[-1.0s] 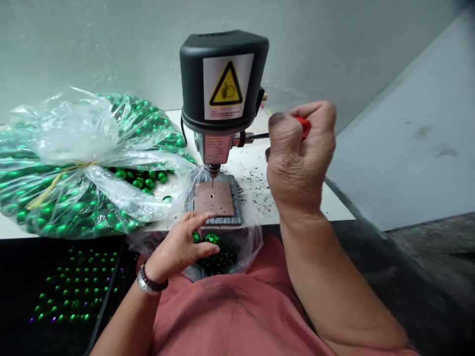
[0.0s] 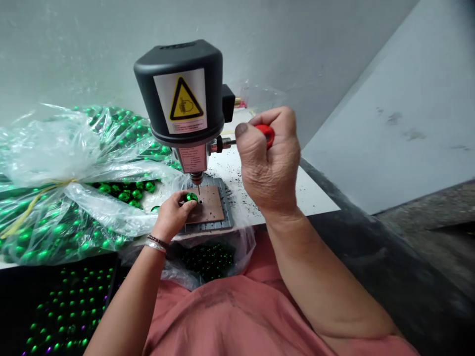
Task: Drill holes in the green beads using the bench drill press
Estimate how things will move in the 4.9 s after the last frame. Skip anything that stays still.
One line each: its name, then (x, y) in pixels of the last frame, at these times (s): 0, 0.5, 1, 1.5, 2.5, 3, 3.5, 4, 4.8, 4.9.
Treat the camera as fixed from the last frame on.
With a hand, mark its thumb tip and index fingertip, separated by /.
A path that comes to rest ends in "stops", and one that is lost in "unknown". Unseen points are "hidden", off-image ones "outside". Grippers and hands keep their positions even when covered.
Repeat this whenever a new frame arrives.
drill press lever with red knob: (263, 136) (263, 138) (258, 168) (253, 181) (259, 122) (262, 127) (261, 132) (261, 136) stops
shiny green bead: (191, 199) (203, 198) (200, 198) (195, 198) (184, 299) hidden hidden hidden hidden hidden
shiny green bead: hidden hidden hidden hidden hidden hidden (143, 184) (188, 208) (196, 199) (197, 198)
left hand: (195, 202)/(194, 198) (204, 204)/(200, 193) (205, 204)/(202, 195) (205, 203)/(202, 193) (159, 193)/(163, 192) (161, 195)/(156, 187) (152, 185)/(152, 189) (186, 208)/(190, 203) (198, 203)/(195, 191) (200, 204)/(197, 191)
right hand: (244, 125)/(249, 134) (242, 128)/(251, 135) (240, 159)/(247, 162) (237, 175)/(244, 171) (239, 110)/(247, 122) (239, 116)/(247, 125) (242, 118)/(247, 130) (240, 126)/(247, 134) (245, 128)/(247, 133) (245, 128)/(246, 133)

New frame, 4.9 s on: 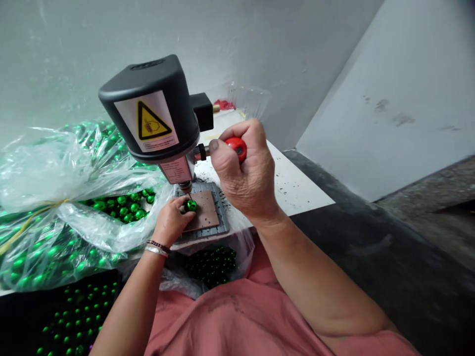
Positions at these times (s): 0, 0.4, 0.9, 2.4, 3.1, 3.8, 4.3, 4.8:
drill press lever with red knob: (235, 149) (236, 151) (236, 172) (236, 155) (234, 145) (236, 149) (237, 151) (236, 174)
shiny green bead: hidden hidden hidden hidden (179, 211) (189, 208) (195, 206) (194, 207)
right hand: (215, 142)/(221, 144) (215, 144)/(222, 149) (219, 166)/(226, 169) (217, 150)/(222, 156) (211, 134)/(222, 144) (215, 141)/(224, 146) (212, 145)/(225, 150) (218, 168)/(225, 171)

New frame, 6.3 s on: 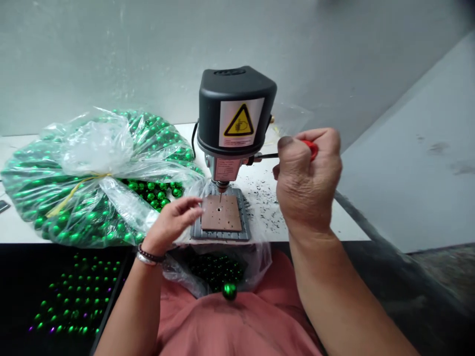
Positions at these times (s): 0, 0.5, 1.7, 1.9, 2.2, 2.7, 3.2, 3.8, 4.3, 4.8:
drill press lever with red knob: (309, 149) (308, 153) (307, 159) (311, 140) (310, 126) (312, 131) (312, 135) (312, 143) stops
left hand: (198, 210)/(200, 201) (181, 207)/(179, 204) (222, 211)/(218, 203) (223, 211)/(218, 204) (221, 213)/(216, 204) (221, 213)/(216, 199) (221, 211)/(217, 201) (220, 209)/(216, 200) (218, 207)/(214, 198) (223, 210)/(219, 198)
right hand: (286, 137)/(289, 149) (284, 140)/(288, 151) (289, 146)/(291, 153) (289, 126)/(295, 142) (290, 107)/(297, 129) (288, 115)/(298, 135) (290, 118)/(298, 137) (292, 129)/(295, 141) (296, 127)/(300, 144) (295, 130)/(298, 144)

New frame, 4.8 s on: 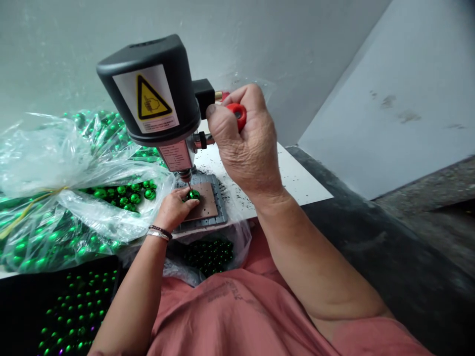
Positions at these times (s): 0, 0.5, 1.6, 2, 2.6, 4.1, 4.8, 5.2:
drill press lever with red knob: (236, 117) (235, 161) (236, 144) (235, 135) (236, 140) (235, 125) (235, 167) (234, 179)
shiny green bead: (194, 196) (193, 196) (193, 197) (198, 251) hidden hidden hidden hidden
shiny green bead: hidden hidden hidden (173, 217) (179, 201) (194, 197) stops
left hand: (196, 200)/(192, 189) (197, 201)/(195, 192) (196, 202)/(193, 192) (188, 219)/(188, 207) (183, 203)/(181, 194) (198, 203)/(197, 195) (198, 203)/(195, 193) (198, 203)/(194, 193)
right hand: (211, 103)/(225, 118) (221, 154)/(226, 158) (218, 142)/(223, 148) (215, 129)/(224, 136) (214, 131)/(224, 137) (211, 117)/(222, 126) (218, 160)/(223, 162) (220, 176)/(224, 173)

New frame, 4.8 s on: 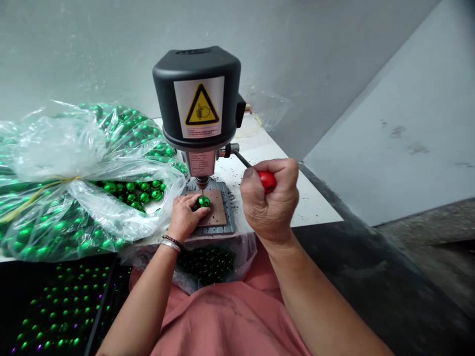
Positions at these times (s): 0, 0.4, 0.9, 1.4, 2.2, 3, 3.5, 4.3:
drill press lever with red knob: (266, 180) (259, 191) (280, 117) (280, 124) (279, 129) (278, 135) stops
shiny green bead: (203, 203) (203, 203) (202, 213) (200, 235) (193, 267) hidden hidden hidden
shiny green bead: hidden hidden hidden hidden hidden hidden (155, 190) (195, 202)
left hand: (207, 208)/(204, 198) (207, 209)/(204, 197) (203, 221)/(203, 205) (204, 249)/(203, 223) (186, 243)/(188, 220) (163, 198)/(164, 189) (148, 190)/(158, 190) (200, 206)/(198, 198)
right hand: (248, 171)/(253, 174) (243, 186)/(249, 184) (254, 105)/(265, 123) (255, 114)/(266, 127) unknown

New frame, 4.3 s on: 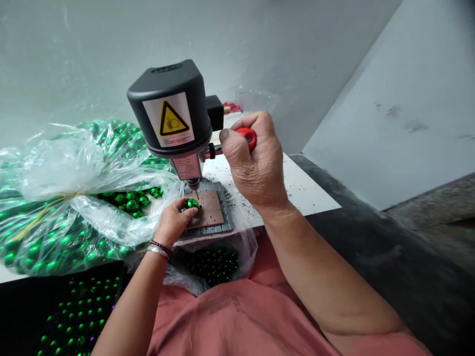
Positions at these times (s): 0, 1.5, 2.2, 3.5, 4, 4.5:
drill press lever with red knob: (246, 138) (246, 167) (245, 175) (248, 133) (249, 139) (249, 140)
shiny green bead: (191, 205) (199, 204) (200, 205) (197, 225) (200, 242) hidden
shiny green bead: hidden hidden hidden (184, 237) (184, 255) (182, 249)
left hand: (197, 209)/(195, 201) (202, 209)/(198, 198) (203, 209)/(199, 198) (198, 233)/(197, 215) (202, 251)/(202, 230) (197, 248)/(188, 224)
right hand: (224, 129)/(232, 139) (234, 163)/(236, 168) (231, 169)/(235, 172) (227, 126)/(235, 135) (225, 133)/(237, 140) unknown

